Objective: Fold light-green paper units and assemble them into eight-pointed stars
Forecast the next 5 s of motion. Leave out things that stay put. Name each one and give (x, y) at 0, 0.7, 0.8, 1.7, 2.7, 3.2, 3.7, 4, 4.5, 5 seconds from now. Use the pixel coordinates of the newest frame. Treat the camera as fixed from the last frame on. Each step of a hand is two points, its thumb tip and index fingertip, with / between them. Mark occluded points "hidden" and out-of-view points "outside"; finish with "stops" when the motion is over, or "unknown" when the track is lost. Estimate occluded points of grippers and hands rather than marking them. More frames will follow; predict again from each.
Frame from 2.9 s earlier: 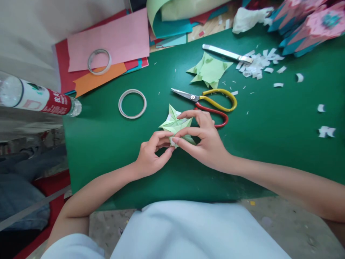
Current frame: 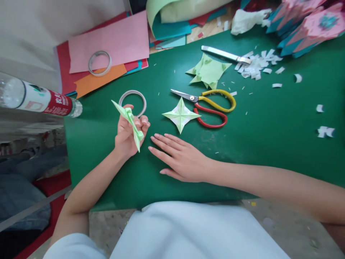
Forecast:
light-green folded paper star unit: (131, 123) (161, 138) (161, 136) (163, 133) stops
red and yellow scissors: (201, 101) (201, 101) (201, 101) (208, 94) (183, 152) (185, 153) (183, 151) (182, 150) (211, 111) (205, 100)
white double-sided tape roll: (133, 103) (133, 103) (133, 103) (136, 106) (142, 111) (149, 117) (155, 119) (154, 117) (132, 104) (130, 102)
small white tape piece: hidden hidden hidden hidden hidden hidden hidden hidden (142, 121) (145, 109)
left hand: (133, 123)/(134, 109) (157, 129)/(155, 123) (156, 126)/(154, 121) (143, 123)/(133, 112) (151, 130)/(142, 116) (156, 142)/(151, 138) (155, 146)/(151, 153) (153, 143)/(148, 150) (140, 122)/(139, 130) (149, 127)/(148, 118)
right hand: (161, 170)/(151, 150) (176, 167)/(177, 165) (187, 135)/(187, 136) (203, 102)/(217, 90) (193, 167)/(187, 160) (196, 165)/(189, 163) unknown

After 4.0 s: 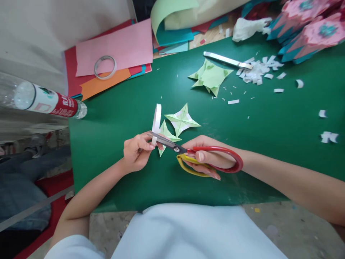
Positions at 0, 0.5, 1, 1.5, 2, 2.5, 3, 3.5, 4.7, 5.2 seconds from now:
light-green folded paper star unit: (165, 135) (165, 135) (165, 135) (171, 147) (179, 169) (177, 134) (181, 151) (184, 150) (181, 136) (179, 138)
red and yellow scissors: (184, 153) (213, 115) (207, 104) (204, 104) stops
white double-sided tape roll: (157, 120) (136, 107) stops
small white tape piece: hidden (145, 123) (148, 112) (162, 126) (183, 138) (193, 108) hidden hidden hidden hidden
left hand: (156, 145)/(150, 152) (142, 125)/(142, 132) (152, 129)/(151, 121) (160, 144)/(161, 131) (170, 161)/(179, 144) (165, 140)/(155, 136) (172, 154)/(172, 140) (173, 150)/(178, 149) (175, 152)/(168, 138) (170, 144)/(163, 140)
right hand: (195, 157)/(198, 164) (212, 122)/(217, 125) (204, 112)/(217, 105) (201, 113)/(204, 104) (189, 140)/(187, 144) (184, 136)/(192, 107) (183, 145)/(177, 126) (185, 138)/(180, 130) (174, 140)/(173, 143) (174, 140)/(171, 141)

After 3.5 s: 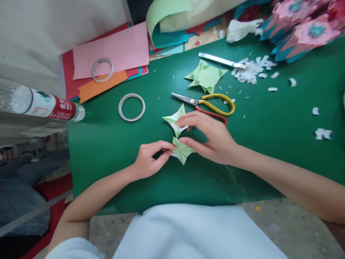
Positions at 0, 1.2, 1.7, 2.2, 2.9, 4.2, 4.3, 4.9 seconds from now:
light-green folded paper star unit: (182, 150) (178, 136) (176, 138) (175, 143) (180, 142) (173, 147) (173, 147) (175, 145)
left hand: (171, 151)/(176, 150) (173, 152)/(166, 139) (168, 145)/(161, 141) (168, 144)/(159, 143) (170, 147)/(163, 144) (166, 141)/(155, 137) (166, 141)/(156, 137) (140, 123)/(139, 120)
right hand: (182, 139)/(176, 130) (172, 140)/(171, 143) (172, 140)/(169, 141) (175, 145)/(185, 135) (173, 141)/(175, 144) (174, 138)/(178, 143) (174, 137)/(177, 141) (198, 115)/(194, 104)

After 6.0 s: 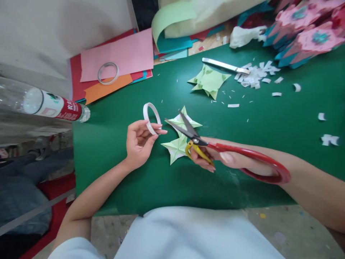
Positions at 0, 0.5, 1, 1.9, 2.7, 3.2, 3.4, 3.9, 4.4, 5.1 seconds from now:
light-green folded paper star unit: (177, 148) (177, 148) (177, 148) (177, 148) (180, 148) (185, 161) (185, 163) (183, 159) (182, 157) (185, 146)
red and yellow scissors: (200, 144) (190, 158) (188, 158) (228, 109) (204, 108) stops
white double-sided tape roll: (152, 119) (160, 124) (162, 127) (154, 121) (142, 115) stops
small white tape piece: hidden hidden hidden (156, 145) (168, 128) (176, 140) (179, 142) hidden hidden hidden
left hand: (156, 136)/(150, 123) (160, 147)/(161, 146) (160, 152)/(156, 162) (154, 145)/(153, 157) (170, 146)/(171, 135) (175, 151)/(177, 148) (176, 154)/(178, 151) (181, 161)/(183, 144) (178, 158)/(179, 145) (177, 156)/(179, 146)
right hand: (228, 156)/(205, 158) (200, 165)/(196, 176) (203, 163)/(202, 175) (251, 108)/(225, 140) (205, 117)/(216, 110) (183, 142)/(182, 144) (182, 142)/(184, 147) (191, 133)/(188, 127) (185, 144)/(180, 130) (187, 141)/(187, 138)

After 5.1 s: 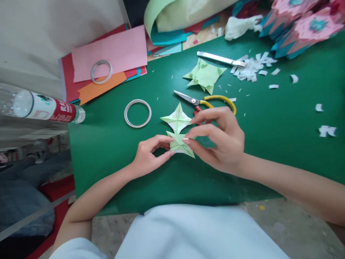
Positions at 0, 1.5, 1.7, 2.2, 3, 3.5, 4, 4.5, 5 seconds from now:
light-green folded paper star unit: (178, 119) (178, 119) (178, 119) (178, 119) (178, 119) (178, 119) (178, 119) (176, 118) (172, 105)
light-green folded paper star unit: (180, 143) (175, 138) (174, 138) (171, 141) (171, 145) (173, 145) (174, 147) (178, 156) (177, 140)
left hand: (175, 153)/(176, 144) (170, 144)/(163, 140) (169, 144)/(161, 142) (168, 145)/(158, 142) (169, 143)/(159, 140) (170, 146)/(161, 138) (166, 145)/(162, 137) (167, 146)/(170, 145) (164, 142)/(162, 144)
right hand: (183, 138)/(183, 136) (172, 140)/(173, 142) (172, 142)/(174, 143) (174, 149)/(171, 143) (170, 140)/(177, 143) (176, 136)/(180, 142) (179, 133)/(187, 137) (179, 136)/(185, 134) (186, 121)/(179, 116)

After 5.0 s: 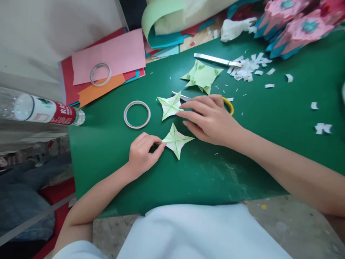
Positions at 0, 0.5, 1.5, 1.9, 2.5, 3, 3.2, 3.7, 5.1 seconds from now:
red and yellow scissors: (194, 101) (200, 105) (189, 133) (178, 154) (175, 156) (174, 153) (174, 151) (174, 151) (201, 103)
white double-sided tape roll: (137, 114) (137, 114) (144, 118) (145, 121) (150, 126) (154, 125) (153, 125) (153, 123) (130, 112)
small white tape piece: hidden hidden hidden hidden hidden hidden hidden (147, 142) (138, 122)
left hand: (164, 143)/(162, 144) (143, 128)/(140, 123) (152, 135)/(141, 116) (153, 139)/(142, 124) (155, 146)/(149, 142) (153, 147)/(153, 153) (153, 146)/(149, 152) (152, 144)/(145, 152) (135, 123)/(140, 129)
right hand: (185, 122)/(178, 117) (202, 115)/(207, 105) (194, 140)/(196, 138) (196, 163)/(191, 163) (190, 159)/(193, 166) (188, 152)/(190, 167) (187, 148)/(192, 163) (187, 148)/(190, 163) (199, 113)/(212, 104)

